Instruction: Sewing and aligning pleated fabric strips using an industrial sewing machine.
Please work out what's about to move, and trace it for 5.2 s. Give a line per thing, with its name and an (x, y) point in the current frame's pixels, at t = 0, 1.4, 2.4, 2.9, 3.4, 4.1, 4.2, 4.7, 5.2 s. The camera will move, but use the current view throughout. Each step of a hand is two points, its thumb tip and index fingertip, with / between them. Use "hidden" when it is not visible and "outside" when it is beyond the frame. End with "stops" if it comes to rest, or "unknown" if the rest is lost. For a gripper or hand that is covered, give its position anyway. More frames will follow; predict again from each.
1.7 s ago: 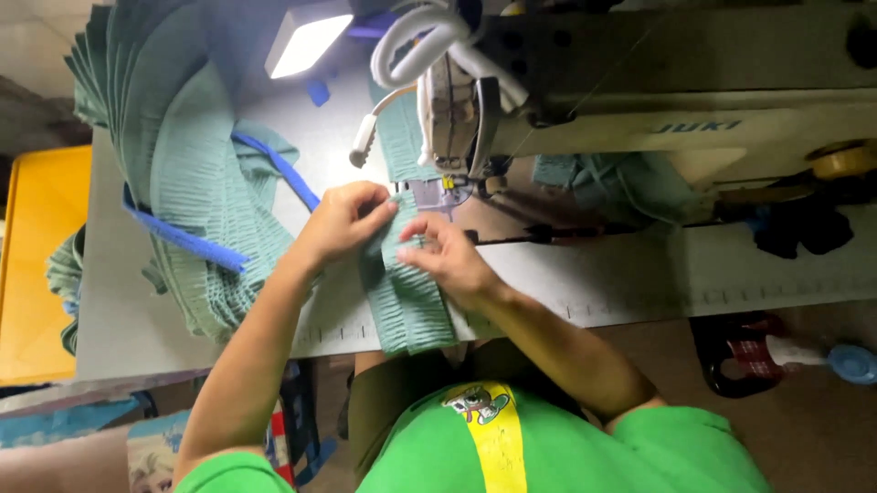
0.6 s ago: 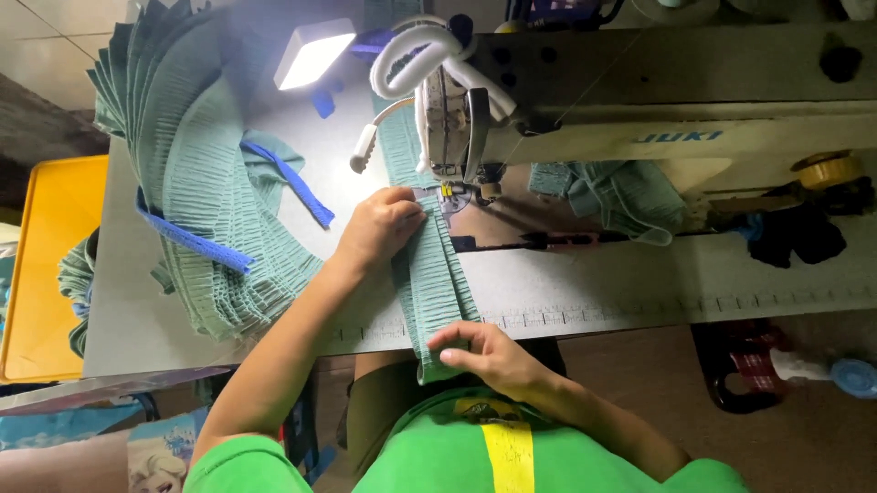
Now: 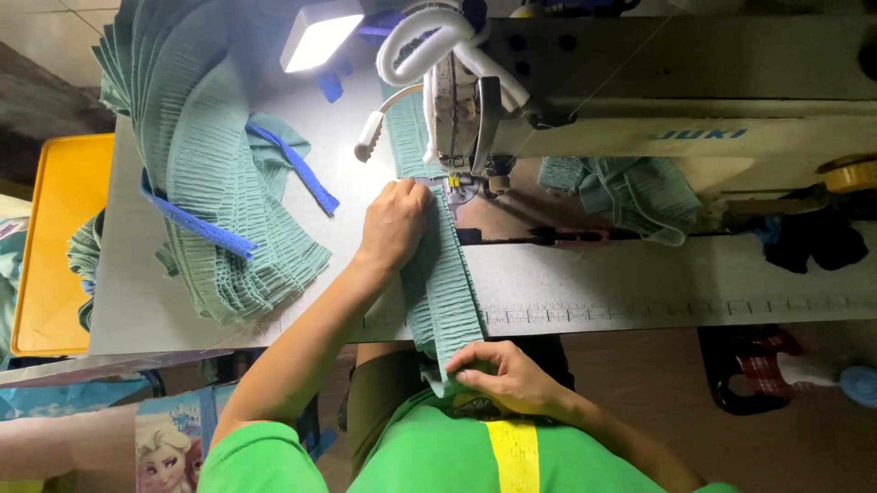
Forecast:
teal pleated fabric strip: (444, 285) (438, 279) (435, 277) (432, 274) (436, 272) stops
left hand: (423, 195)/(418, 206) (434, 196)/(419, 163) (446, 214)/(448, 201) (448, 204)/(449, 195) (447, 199)/(450, 187) (416, 416)/(395, 418) (429, 383)/(412, 380) (449, 268)/(434, 225) (432, 230)/(417, 235)
right hand: (459, 378)/(446, 374) (447, 270)/(444, 225) (445, 267)/(449, 222) (447, 254)/(451, 211) (450, 250)/(452, 207) (451, 328)/(452, 296) (460, 314)/(465, 296) (454, 288)/(471, 285) (454, 281)/(467, 282)

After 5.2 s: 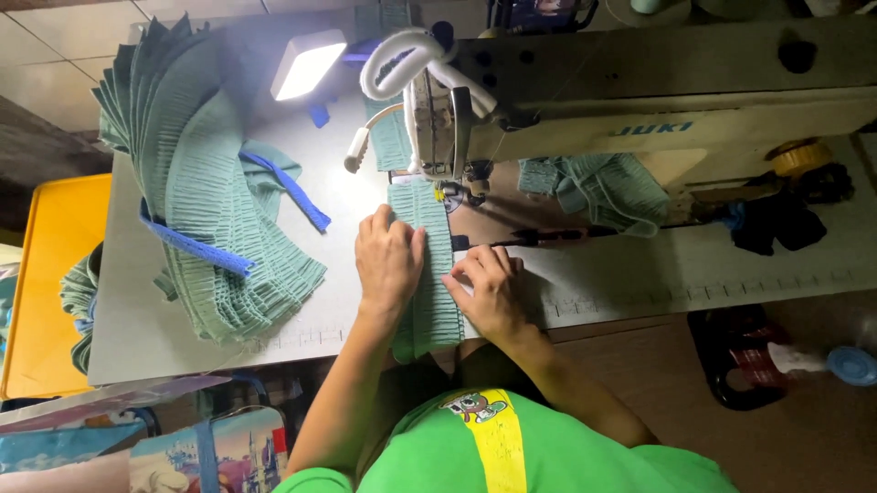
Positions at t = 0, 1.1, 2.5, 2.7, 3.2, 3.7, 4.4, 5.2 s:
left hand: (421, 233)/(407, 239) (418, 250)/(410, 257) (414, 249)/(408, 257) (418, 252)/(410, 258) (417, 253)/(412, 261) (422, 254)/(414, 264) (433, 249)/(428, 219) (426, 192)/(410, 167)
right hand: (445, 278)/(457, 278) (450, 283)/(461, 291) (443, 285)/(461, 290) (448, 288)/(464, 294) (454, 291)/(468, 297) (451, 289)/(463, 296) (451, 290)/(450, 263) (438, 245)/(443, 225)

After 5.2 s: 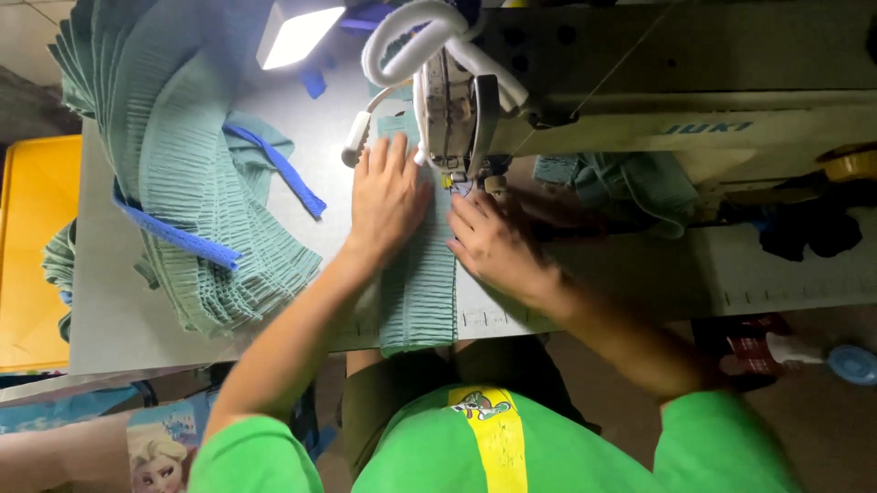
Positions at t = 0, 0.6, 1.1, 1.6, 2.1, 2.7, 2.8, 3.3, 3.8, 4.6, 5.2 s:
teal pleated fabric strip: (422, 260) (425, 239) (424, 239) (422, 239) (421, 237) (422, 251) (422, 239) (418, 232) (415, 241) (417, 276) (418, 300)
left hand: (431, 184)/(414, 155) (422, 243)/(408, 257) (418, 244)/(408, 257) (416, 245)/(408, 255) (423, 248)/(408, 250) (428, 187)/(434, 150) (427, 164)/(432, 127) (423, 366)/(434, 361) (446, 388)/(454, 383) (441, 434)/(452, 425) (453, 440)/(456, 438)
right hand: (443, 245)/(448, 222) (442, 284)/(462, 287) (450, 279)/(461, 286) (443, 283)/(465, 282) (439, 296)/(457, 269) (440, 255)/(445, 220) (439, 242)/(444, 210) (463, 375)/(474, 363) (442, 360)/(446, 344) (454, 417)/(449, 418) (463, 443)/(460, 435)

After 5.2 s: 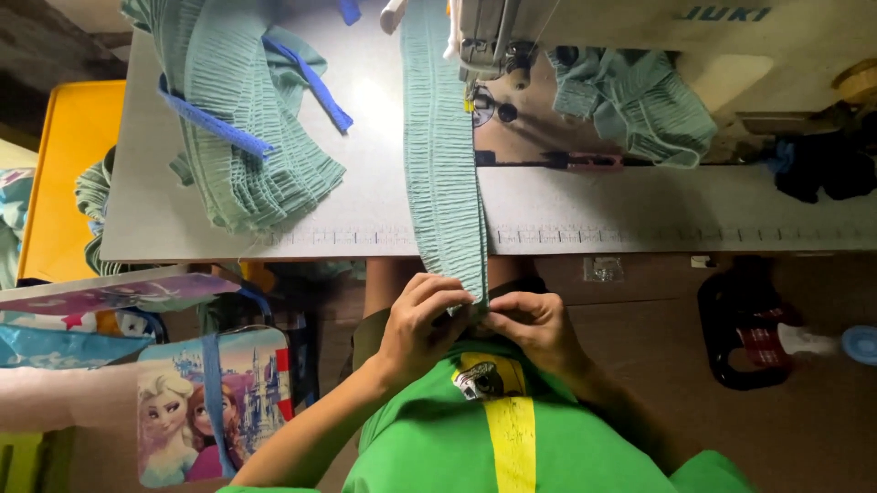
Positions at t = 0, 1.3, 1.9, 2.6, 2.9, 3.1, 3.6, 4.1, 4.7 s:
teal pleated fabric strip: (444, 171) (427, 110) (414, 96) (433, 106) (432, 50) (429, 29) (428, 8) (433, 66) (444, 47)
left hand: (469, 305)/(472, 299) (354, 257)/(353, 262) (344, 255)/(346, 257) (385, 215)/(391, 207) (451, 161)/(446, 157) (453, 145)/(445, 144) (453, 86)/(443, 85) (457, 223)/(461, 214) (462, 176)/(453, 171)
right hand: (477, 320)/(474, 312) (458, 172)/(453, 166) (439, 159)/(433, 156) (466, 206)/(461, 202) (471, 205)/(459, 194) (480, 198)/(461, 179) (482, 139)/(466, 128) (452, 178)/(462, 143) (457, 181)/(456, 182)

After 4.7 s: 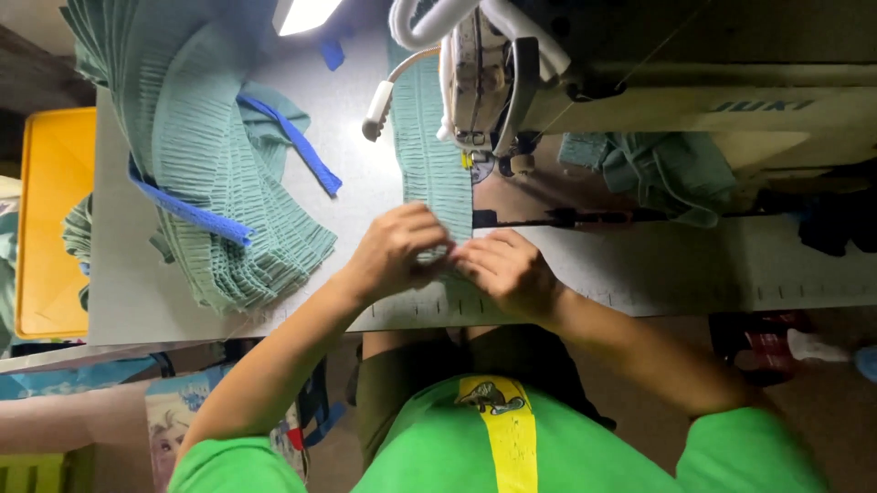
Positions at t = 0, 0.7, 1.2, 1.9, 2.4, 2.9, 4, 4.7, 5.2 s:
teal pleated fabric strip: (433, 157) (415, 101) (401, 70) (416, 95) stops
teal pleated fabric strip: hidden hidden hidden (192, 176) (192, 176) (187, 177) (442, 402) (438, 279) (435, 269)
blue fabric tie: (186, 212) (186, 212) (186, 212) (186, 212) (98, 155) stops
left hand: (459, 261)/(449, 255) (455, 167)/(452, 141) (443, 106)/(444, 69) (82, 206)/(98, 188) (56, 184)/(19, 177) (156, 172)/(132, 183) (347, 301)/(429, 301) (396, 169)/(403, 165) (442, 203)/(441, 190)
right hand: (454, 269)/(453, 266) (468, 213)/(462, 204) (470, 205)/(463, 173) (419, 268)/(414, 257) (424, 263)/(407, 264) (427, 266)/(411, 267) (474, 470)/(460, 463) (457, 381)/(451, 369) (459, 376)/(474, 357)

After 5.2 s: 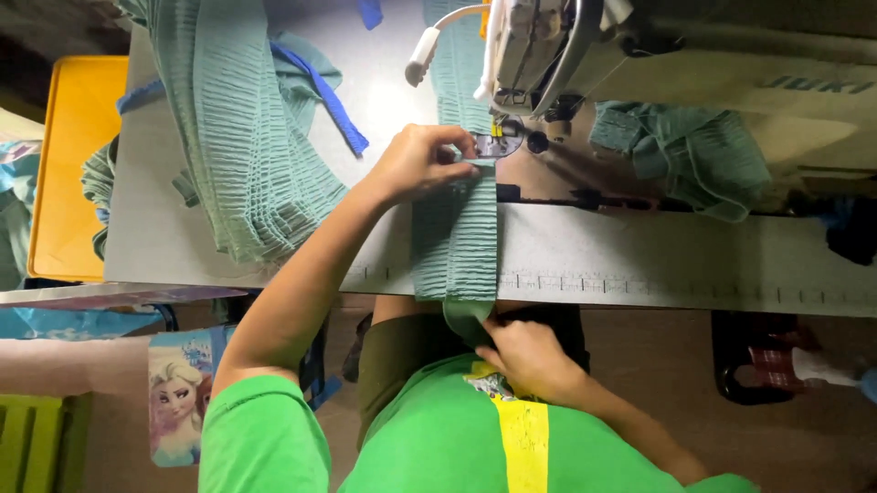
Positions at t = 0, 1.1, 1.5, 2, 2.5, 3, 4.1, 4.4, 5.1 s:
teal pleated fabric strip: (459, 240) (448, 215) (453, 258) (454, 251) (447, 244) (450, 234) (470, 215) (475, 197) (474, 206)
left hand: (475, 171)/(475, 158) (448, 162)/(450, 150) (460, 169)/(459, 164) (477, 155)/(467, 157) (480, 149)/(462, 162) (482, 144)/(475, 134) (486, 104)/(477, 56) (468, 192)/(446, 196) (465, 193)/(450, 201)
right hand: (471, 350)/(486, 334) (438, 260)/(434, 238) (454, 350)/(437, 336) (448, 362)/(427, 347) (431, 354)/(411, 326) (442, 329)/(467, 333) (487, 204)/(498, 150) (483, 252)/(507, 251) (492, 245)/(503, 254)

